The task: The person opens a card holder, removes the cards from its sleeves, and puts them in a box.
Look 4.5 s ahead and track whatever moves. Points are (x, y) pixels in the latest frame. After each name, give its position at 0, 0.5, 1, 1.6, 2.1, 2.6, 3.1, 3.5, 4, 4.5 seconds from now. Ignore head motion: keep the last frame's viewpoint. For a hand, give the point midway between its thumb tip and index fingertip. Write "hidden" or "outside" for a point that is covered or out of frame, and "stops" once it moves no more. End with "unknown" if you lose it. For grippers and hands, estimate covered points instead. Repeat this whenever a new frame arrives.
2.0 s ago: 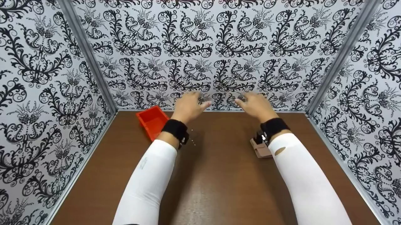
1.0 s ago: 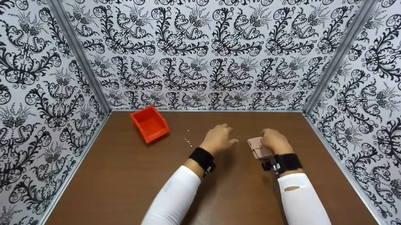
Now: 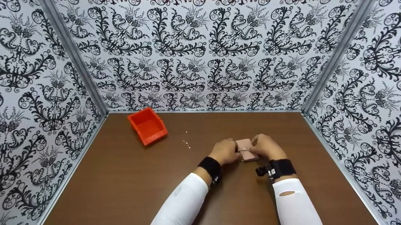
pink card holder: (246, 150) (228, 152) (218, 152) (213, 154) (213, 154) (212, 154) (210, 154) (208, 154) (212, 155) (218, 153)
left hand: (239, 156) (224, 153) (217, 154) (213, 157) (209, 155) (205, 156) (198, 155) (199, 155) (203, 156) (206, 158)
right hand: (252, 150) (233, 153) (223, 153) (218, 155) (218, 154) (217, 154) (213, 156) (209, 158) (220, 146) (234, 147)

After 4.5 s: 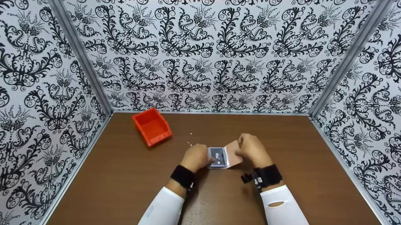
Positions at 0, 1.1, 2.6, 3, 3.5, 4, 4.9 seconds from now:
black VIP card: (217, 157) (217, 157) (219, 158) (219, 157) (221, 157) (221, 156) (229, 149)
right hand: (240, 151) (228, 154) (225, 156) (226, 156) (227, 155) (225, 157) (232, 147)

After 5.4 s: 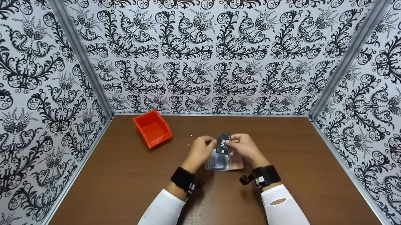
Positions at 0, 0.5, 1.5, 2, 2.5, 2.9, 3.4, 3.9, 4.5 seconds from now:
black VIP card: (223, 144) (221, 142) (216, 139) (197, 131) (165, 122) (156, 120) (159, 123) hidden hidden
left hand: (218, 143) (218, 144) (214, 142) (195, 133) (164, 125) (157, 127) stops
right hand: (227, 144) (225, 143) (225, 142) (230, 153) (234, 161) stops

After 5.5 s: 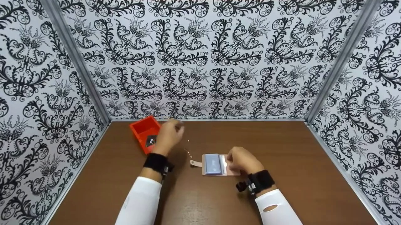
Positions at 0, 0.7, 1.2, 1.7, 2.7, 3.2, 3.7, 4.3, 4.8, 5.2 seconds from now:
pink card holder: (221, 165) (222, 165) (221, 165) (221, 165) (221, 165) (215, 165) (213, 165) (216, 165) (221, 165) (222, 165)
left hand: (184, 129) (209, 158) (208, 164) (208, 168) stops
right hand: (235, 166) (235, 167) (234, 168) (234, 167) (228, 164) (215, 170) (217, 170) (221, 167) (229, 163) (236, 163)

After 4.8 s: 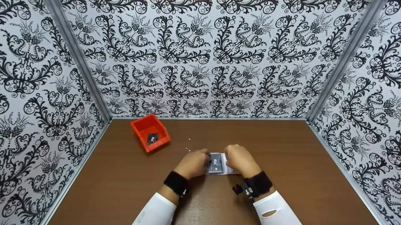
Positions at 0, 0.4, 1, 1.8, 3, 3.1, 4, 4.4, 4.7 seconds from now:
right hand: (230, 162) (238, 162) (239, 164) (226, 161) stops

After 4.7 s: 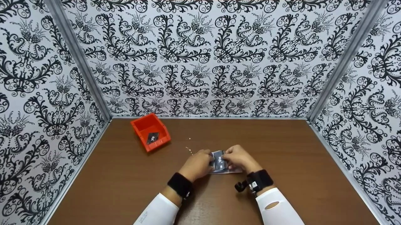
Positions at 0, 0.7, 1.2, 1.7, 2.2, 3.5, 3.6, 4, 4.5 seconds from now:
black VIP card: (219, 161) (228, 159) (225, 150) (219, 146) (217, 147) (172, 125) (169, 125) (152, 122) (154, 126)
left hand: (214, 168) (214, 169) (212, 157) (215, 147) (215, 149) (171, 127) (168, 126) (151, 127) (150, 127)
right hand: (224, 161) (231, 158) (229, 150) (223, 147) (221, 147) (232, 164) stops

